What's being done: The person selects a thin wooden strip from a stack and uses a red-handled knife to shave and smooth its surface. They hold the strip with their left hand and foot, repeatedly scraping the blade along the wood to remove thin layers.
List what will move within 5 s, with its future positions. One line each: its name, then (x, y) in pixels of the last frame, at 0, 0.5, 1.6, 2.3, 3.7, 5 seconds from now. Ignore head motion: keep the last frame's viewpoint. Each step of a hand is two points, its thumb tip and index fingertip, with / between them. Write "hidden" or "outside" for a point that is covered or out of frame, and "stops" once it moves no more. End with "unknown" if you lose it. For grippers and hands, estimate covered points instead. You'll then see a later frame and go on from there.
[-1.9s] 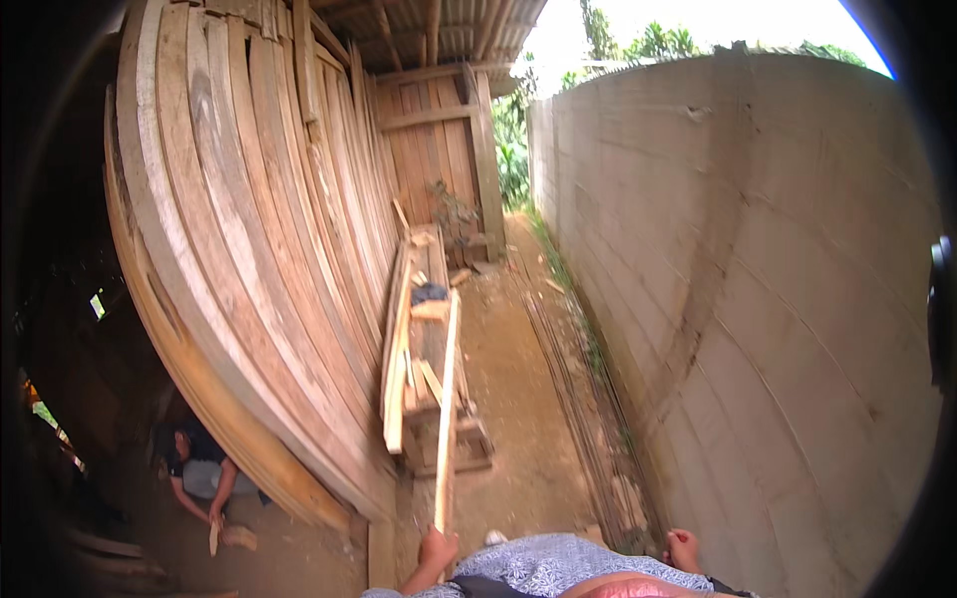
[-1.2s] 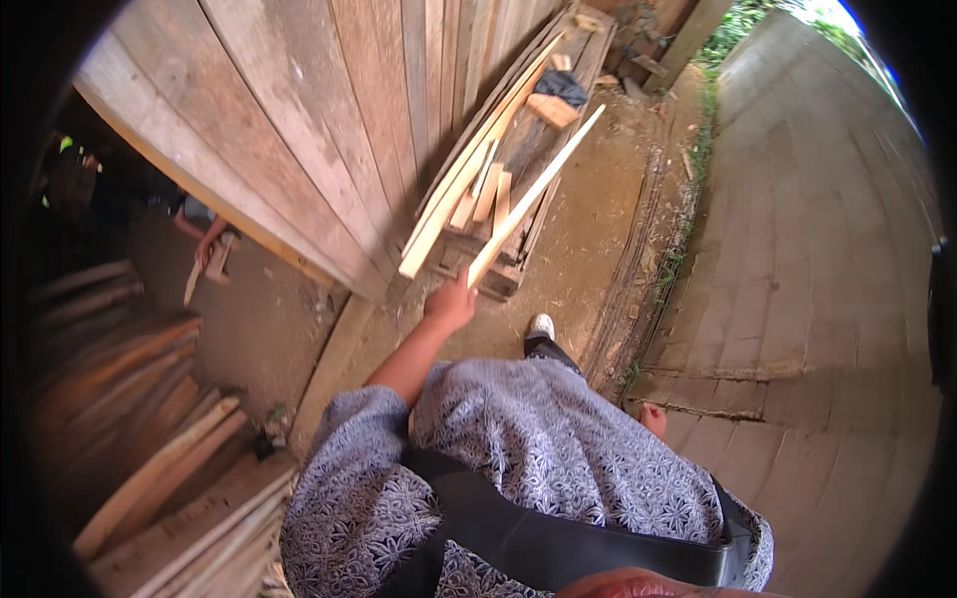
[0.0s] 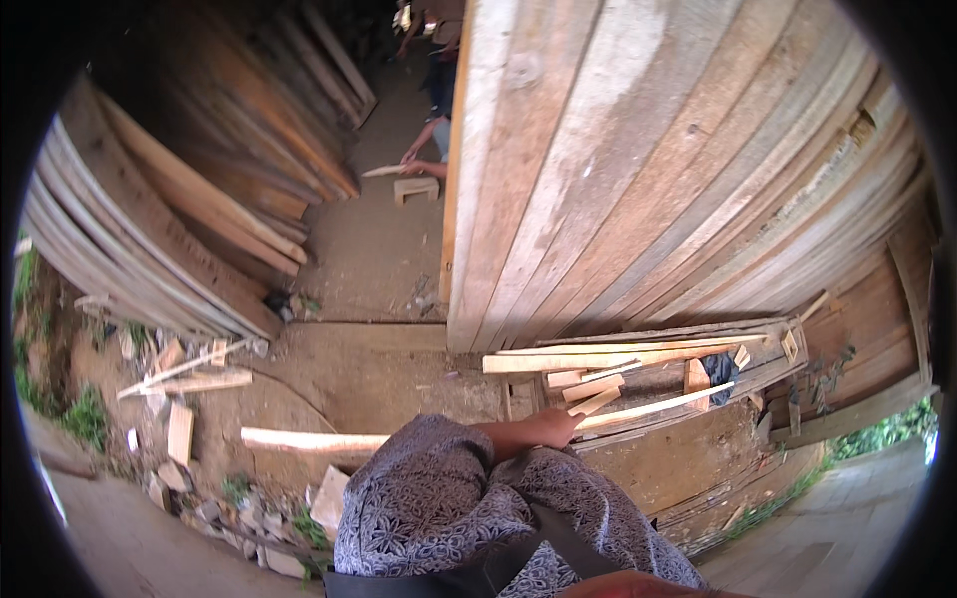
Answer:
long pale wooden strip: (583, 425) (597, 421) (614, 405) (594, 396) stops
tapered wooden strip: (613, 348) (613, 348) (613, 348) (613, 348) (613, 348) (655, 346)
red-handled hand saw: hidden hidden hidden outside (577, 586) (631, 566)
left hand: (572, 433)/(582, 414) (580, 426)/(589, 410) (604, 403)/(616, 389) (554, 424)/(560, 387) (494, 346)/(480, 343) (510, 341)/(505, 344)
right hand: (664, 524)/(657, 531) (644, 562)/(631, 570) outside outside (605, 589)/(597, 591) (649, 559)/(640, 562)

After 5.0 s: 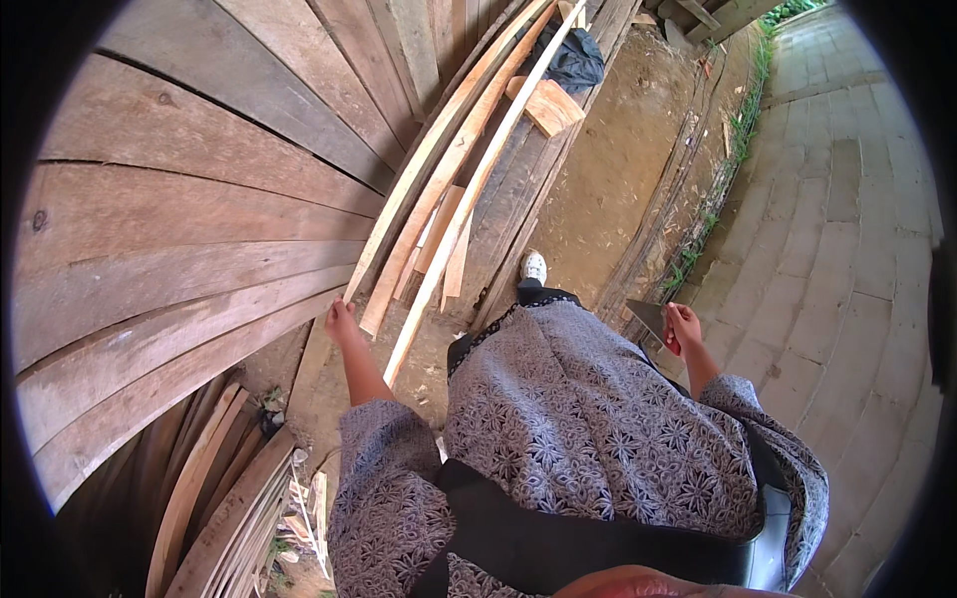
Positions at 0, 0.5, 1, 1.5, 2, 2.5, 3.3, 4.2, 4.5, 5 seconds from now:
tapered wooden strip: (426, 145) (431, 173) (506, 139) (485, 112) (365, 401) outside outside outside outside outside
red-handled hand saw: (659, 321) (621, 281) (626, 300) (656, 349) (605, 295) (575, 251) (577, 276) (561, 278) stops
left hand: (339, 296)/(342, 295) (337, 303)/(347, 325) (394, 324)/(375, 309) (405, 240)/(387, 231) (349, 387)/(324, 382) (271, 514)/(253, 520) (252, 535)/(238, 546) (274, 539)/(261, 550) (277, 544)/(263, 553) (276, 548)/(264, 556)
right hand: (671, 301)/(665, 308) (627, 258)/(625, 265) (641, 281)/(638, 288) (659, 314)/(655, 323) (624, 267)/(628, 290) (597, 249)/(599, 265) (587, 265)/(593, 288) (575, 270)/(579, 289) stops

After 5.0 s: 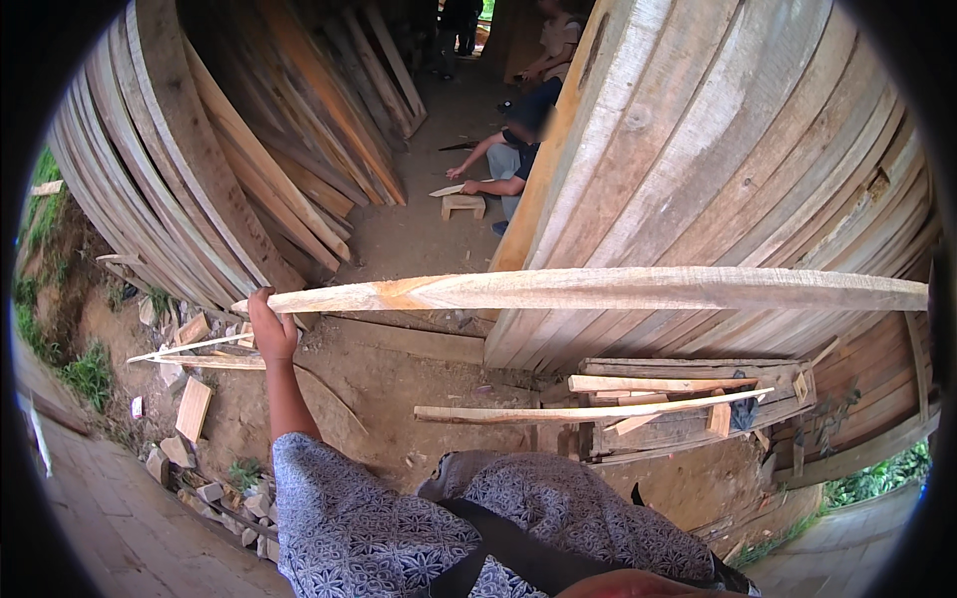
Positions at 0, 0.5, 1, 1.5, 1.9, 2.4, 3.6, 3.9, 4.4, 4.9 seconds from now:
long pale wooden strip: (603, 413) (603, 413) (603, 413) (603, 413) (603, 413) (652, 398) (732, 371) (734, 378) (741, 372) (741, 372)
tapered wooden strip: (576, 289) (583, 307) (578, 293) (640, 425) (643, 473) (713, 501) (772, 514) (781, 505) (786, 479) (794, 463)
orange-toned wooden slat: (665, 386) (665, 386) (665, 386) (665, 386) (665, 386) (665, 386) (665, 386) (665, 386) (665, 386) (717, 382)
red-handled hand saw: (637, 495) (631, 506) (625, 511) (659, 500) (684, 473) (716, 484) (762, 491) (767, 482) (775, 460) (786, 448)
left hand: (285, 310)/(270, 288) (327, 320)/(311, 301) (341, 326)/(328, 309) (503, 404)/(495, 383) (543, 445)/(539, 424) (526, 423)/(520, 404) (734, 379)/(728, 369) (738, 383)/(733, 374) (685, 391)/(692, 357) (664, 394)/(674, 376)
right hand: (650, 500)/(639, 511) (639, 510)/(630, 525) (645, 508)/(630, 527) (703, 484)/(675, 474) (722, 474)/(702, 477) (739, 483)/(727, 493) (778, 504)/(765, 500) (783, 493)/(769, 490) (791, 469)/(780, 474) (802, 453)/(790, 457)

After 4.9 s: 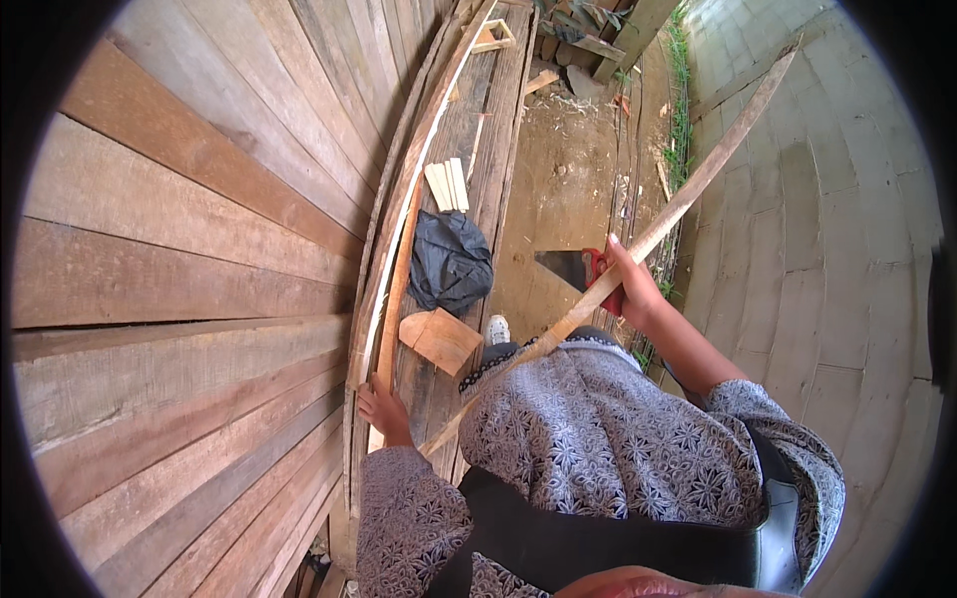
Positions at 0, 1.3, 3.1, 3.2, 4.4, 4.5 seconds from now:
tapered wooden strip: (619, 271) (660, 310) (474, 404) (460, 407) (447, 281) (447, 281)
orange-toned wooden slat: (396, 292) (466, 111) (527, 71) stops
red-handled hand saw: (577, 269) (610, 301) (564, 304) (573, 305) (638, 364) (642, 365)
left hand: (395, 392)/(372, 374) (466, 154)/(446, 142) (480, 438)/(464, 448) (468, 455)/(453, 462) (442, 321)/(407, 307) (440, 312)/(403, 297)
right hand: (614, 235)/(600, 259) (653, 283)/(627, 292) (570, 237)/(547, 266) (583, 252)/(562, 274) (647, 339)/(650, 353) (650, 342)/(653, 355)

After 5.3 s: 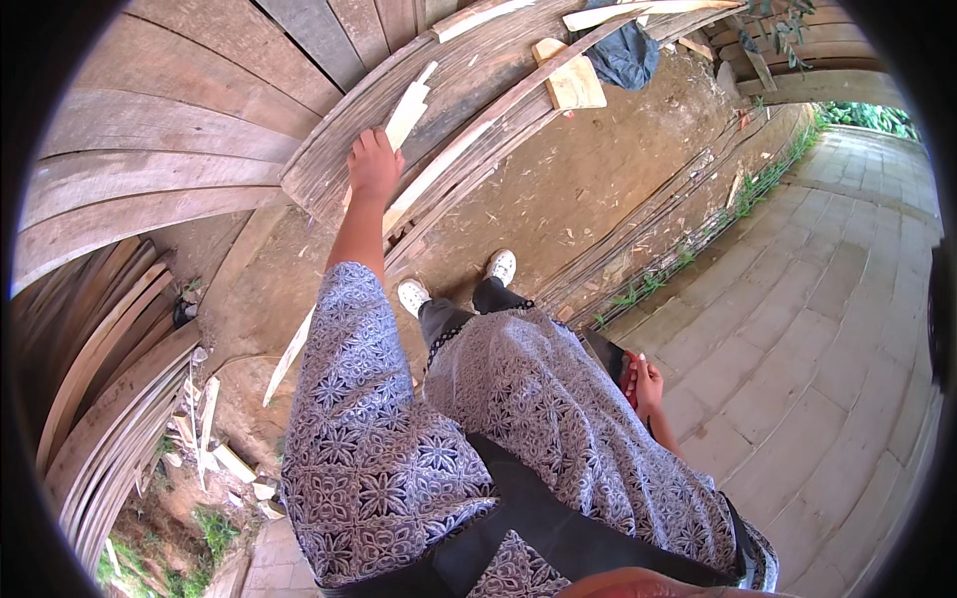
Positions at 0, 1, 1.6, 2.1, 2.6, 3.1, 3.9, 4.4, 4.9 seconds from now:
tapered wooden strip: (437, 164) (437, 164) (384, 208) (374, 217) (371, 214) (366, 210) (353, 186) (339, 224) (337, 228)
red-handled hand saw: (616, 363) hidden hidden hidden (565, 403) (693, 431) (515, 366) (306, 357) (271, 359)
bunch of short wooden offcuts: (399, 123) (447, 69) (447, 69) (447, 69) (447, 69) (447, 69) hidden hidden hidden
left hand: (396, 155)/(379, 135) (384, 330)/(349, 310) (323, 314)/(297, 297) (299, 330)/(288, 320) (296, 320)/(288, 307) (290, 319)/(283, 306) (282, 311)/(273, 293) (288, 316)/(276, 305) (283, 313)/(277, 307)
right hand: (640, 355)/(631, 368) (578, 345)/(579, 350) (597, 328)/(598, 327) (558, 369)/(567, 364) (574, 393)/(575, 392) (700, 482)/(704, 461) (569, 452)/(570, 410) (355, 403)/(346, 384) (301, 384)/(297, 373)

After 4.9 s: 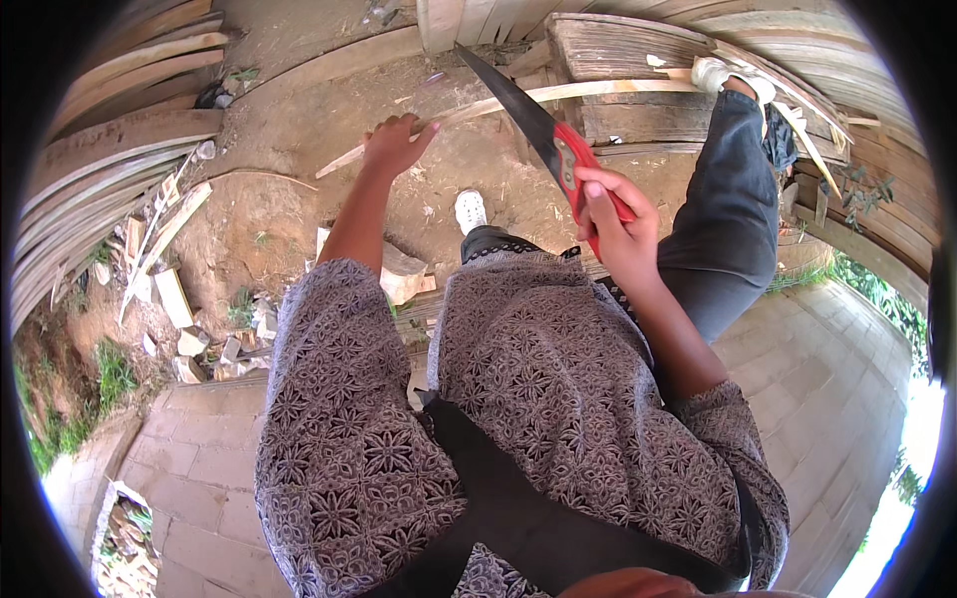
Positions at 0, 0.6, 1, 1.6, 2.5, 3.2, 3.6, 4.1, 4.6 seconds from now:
tapered wooden strip: (531, 96) (536, 93) (539, 96) (541, 97) stops
red-handled hand saw: (549, 139) (507, 107) (492, 100) (491, 108) (525, 158) (532, 152) (543, 169) (502, 109) (552, 169)
left hand: (435, 126)/(415, 119) (459, 99)/(447, 122) (452, 103)/(442, 125) (453, 102)/(440, 118) (461, 98)/(450, 116) stops
right hand: (588, 188)/(574, 175) (522, 141)/(536, 113) (505, 144)/(515, 118) (502, 149)/(513, 123) (551, 216)/(559, 175) (556, 211)/(566, 171) (577, 243)/(588, 198) (506, 140)/(512, 109) (587, 234)/(592, 193)

